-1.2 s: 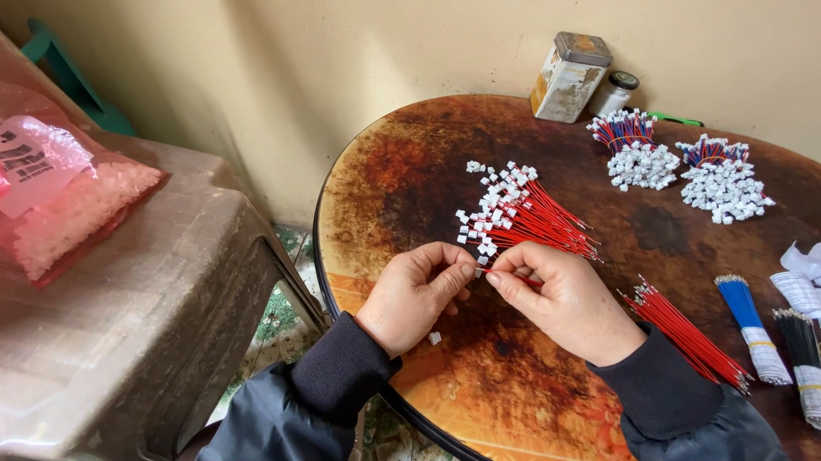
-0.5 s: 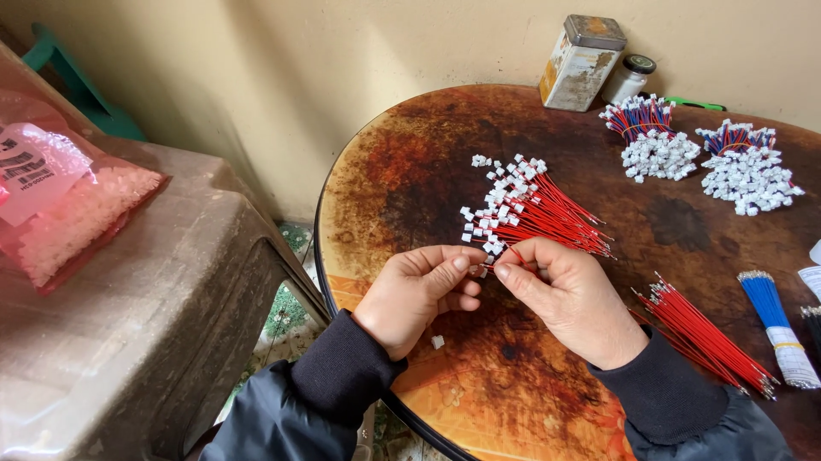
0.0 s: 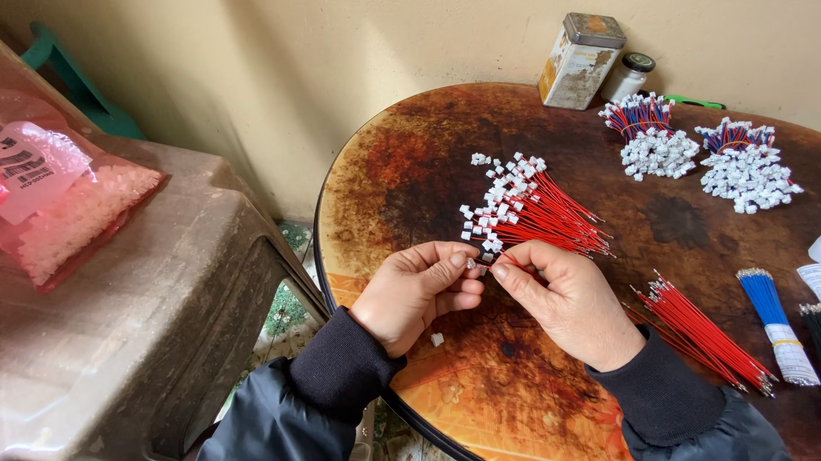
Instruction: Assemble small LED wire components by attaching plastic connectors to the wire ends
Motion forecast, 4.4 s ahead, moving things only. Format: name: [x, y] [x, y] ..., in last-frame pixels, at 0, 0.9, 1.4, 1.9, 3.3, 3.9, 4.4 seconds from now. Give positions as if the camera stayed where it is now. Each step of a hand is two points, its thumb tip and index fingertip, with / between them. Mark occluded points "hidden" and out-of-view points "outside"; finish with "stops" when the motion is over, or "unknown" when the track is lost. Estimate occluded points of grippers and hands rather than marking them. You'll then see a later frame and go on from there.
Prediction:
small white plastic connector: [471, 264] [477, 268] [472, 266] [474, 268] [454, 255] hidden hidden
small white plastic connector: [437, 339] [437, 339] [437, 339] [437, 339] hidden [467, 271] [467, 271]
red wire: hidden hidden hidden hidden [523, 240] [513, 271] [514, 272]
left hand: [465, 254]/[476, 256] [471, 259]/[479, 262] [465, 255]/[476, 260] [469, 257]/[479, 261] [446, 333]/[443, 328] [459, 271]/[467, 264] [460, 260]/[464, 266]
right hand: [497, 267]/[493, 271] [497, 270]/[496, 280] [498, 269]/[498, 278] [494, 275]/[498, 284] [530, 249]/[533, 237] [498, 275]/[497, 277] [499, 274]/[498, 280]

